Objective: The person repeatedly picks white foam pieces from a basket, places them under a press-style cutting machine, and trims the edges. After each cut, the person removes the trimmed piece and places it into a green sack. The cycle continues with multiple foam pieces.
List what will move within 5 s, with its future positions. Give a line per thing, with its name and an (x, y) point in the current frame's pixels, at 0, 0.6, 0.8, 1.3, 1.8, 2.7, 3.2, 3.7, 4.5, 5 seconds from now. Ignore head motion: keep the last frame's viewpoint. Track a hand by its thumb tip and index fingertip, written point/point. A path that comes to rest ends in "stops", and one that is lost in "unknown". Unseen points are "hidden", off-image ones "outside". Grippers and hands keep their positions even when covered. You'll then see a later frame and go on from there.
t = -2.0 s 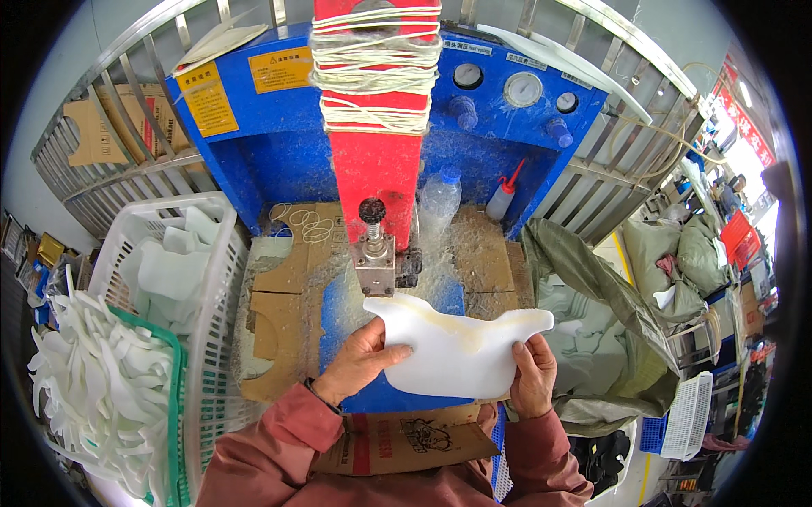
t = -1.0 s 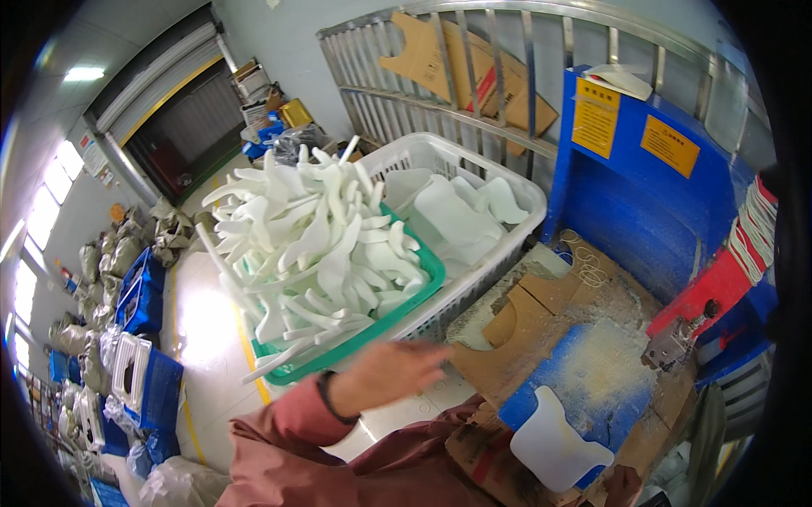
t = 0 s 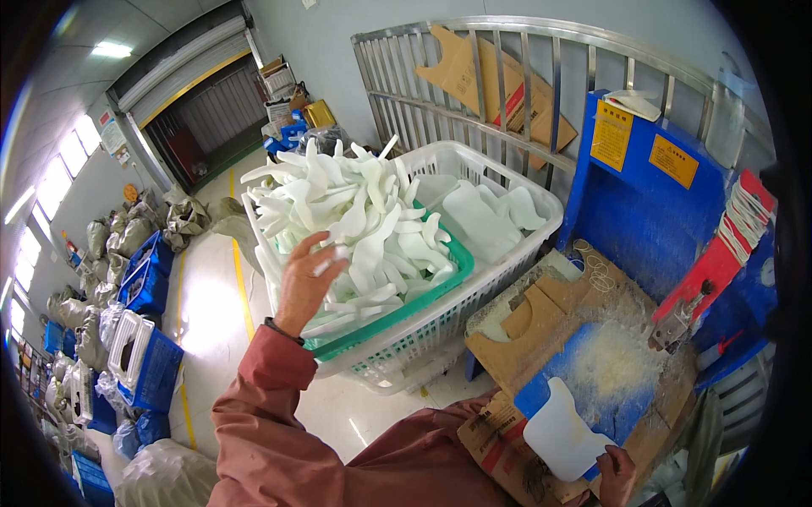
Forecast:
white foam panel with glued edge: (562, 435) (565, 431) (595, 432) (595, 432) (595, 432) (581, 409) (581, 413) (588, 414) (589, 435) (588, 437)
curved white foam strip: (332, 257) (471, 320) (544, 399) (542, 432) (551, 428) (563, 425) (562, 426) (567, 421) (571, 433) (572, 435)
left hand: (342, 268)/(339, 254) (438, 276)/(438, 250) (533, 344)/(540, 337) (533, 389)/(538, 387) (540, 395)/(547, 378) (542, 387)/(544, 378) (540, 387)/(541, 381) (554, 399)/(570, 387) (559, 437)/(571, 422) (559, 438)/(570, 423)
right hand: (603, 459)/(605, 448) (585, 436)/(605, 411) (533, 432)/(569, 390) (530, 457)/(562, 426) (545, 461)/(565, 431) (560, 447)/(575, 421) (563, 443)/(573, 426) (566, 435)/(569, 431) (596, 454)/(602, 446) (596, 451)/(602, 447)

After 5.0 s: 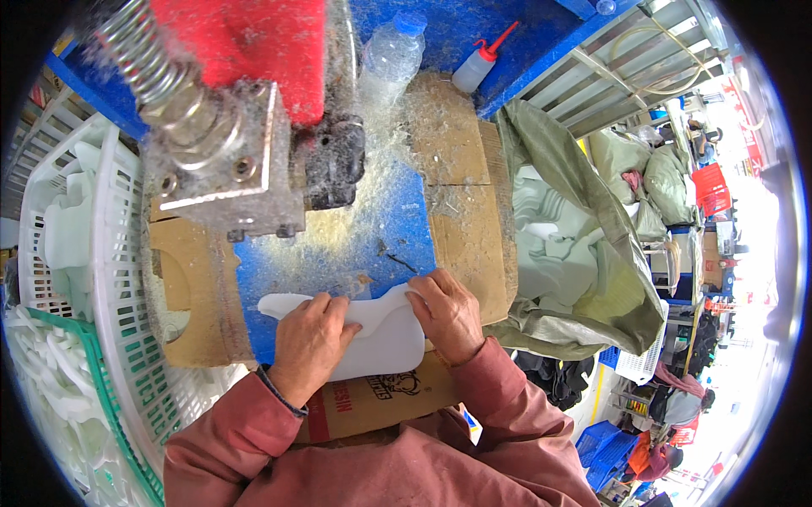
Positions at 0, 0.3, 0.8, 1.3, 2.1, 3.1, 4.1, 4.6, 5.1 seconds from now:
white foam panel with glued edge: (370, 345) (385, 346) (393, 344) (398, 342) (400, 341) (387, 332) (307, 364) (166, 288) hidden
curved white foam strip: (362, 313) (338, 312) (343, 312) (343, 312) (345, 311) (341, 299) (303, 358) (175, 262) hidden
left hand: (352, 330)/(344, 305) (378, 333)/(378, 303) (392, 328)/(396, 305) (393, 331)/(397, 303) (396, 328)/(399, 302) (390, 332)/(383, 321) (276, 361)/(291, 353) (100, 289)/(99, 264) (86, 282)/(73, 239)
right hand: (412, 296)/(414, 288) (413, 294)/(418, 283) (432, 299)/(433, 287) (439, 287)/(440, 284) (438, 285)/(446, 281) (395, 284)/(401, 272) (375, 396)/(352, 382) (274, 372)/(264, 344) (462, 294)/(456, 282)

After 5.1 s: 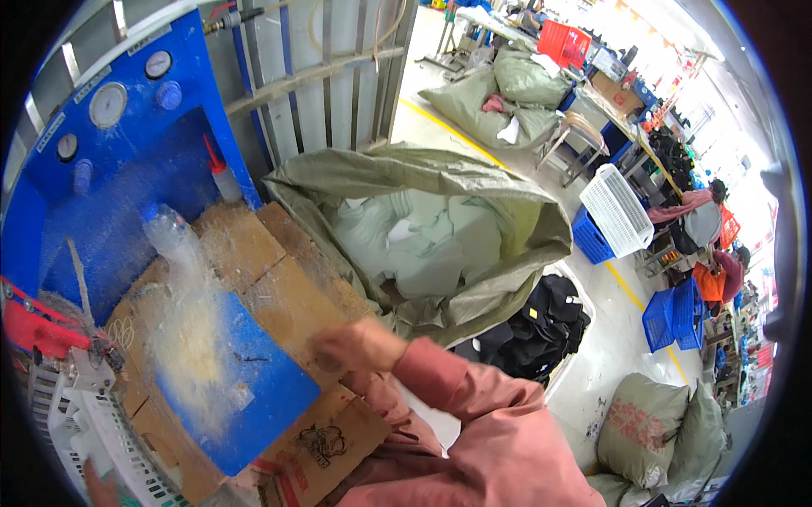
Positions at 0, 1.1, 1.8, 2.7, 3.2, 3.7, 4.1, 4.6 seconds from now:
stack of white foam panels: hidden (424, 202) (424, 202) (425, 199) (464, 201) (455, 195) (427, 260) (330, 392)
left hand: (117, 470)/(94, 446) (318, 416)/(299, 403) (317, 404)/(319, 379) (319, 400)/(324, 373) (330, 405)/(328, 382) (335, 430)/(331, 407) (348, 445)/(347, 421) (232, 385)/(289, 368)
right hand: (325, 347)/(320, 339) (486, 174)/(482, 172) (397, 207)/(419, 181) (416, 208)/(426, 181) (454, 195)/(453, 188) (471, 198)/(472, 170) (473, 288)/(454, 248) (405, 435)/(361, 436)

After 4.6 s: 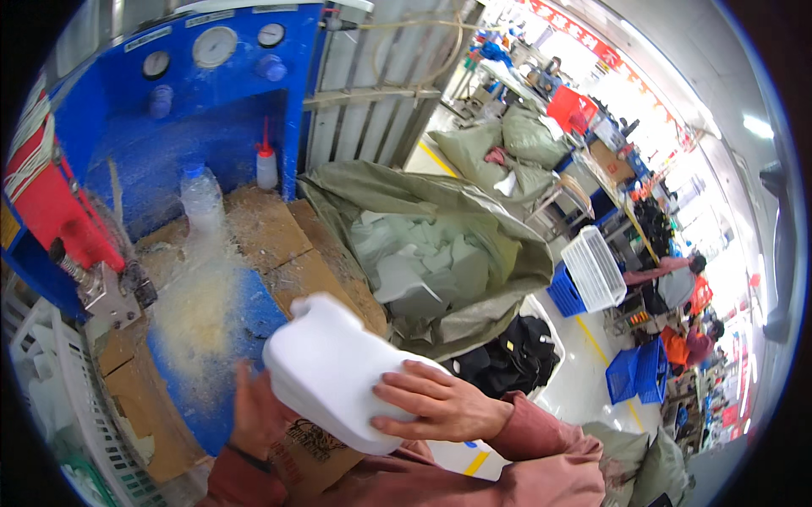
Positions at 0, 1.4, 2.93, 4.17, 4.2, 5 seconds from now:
stack of white foam panels: (345, 375) (283, 233) stops
single white foam panel: (406, 283) (396, 296) (410, 285) (283, 224) stops
left hand: (240, 359)/(296, 354) (235, 247)/(234, 249) (364, 331)/(374, 319) (392, 343)/(397, 316) (395, 344)/(400, 317) (420, 358)/(423, 342)
right hand: (413, 420)/(378, 415) (418, 304)/(406, 284) (455, 275)/(447, 261) (424, 316)/(423, 292) (421, 316)/(420, 291) (417, 311)/(419, 299)

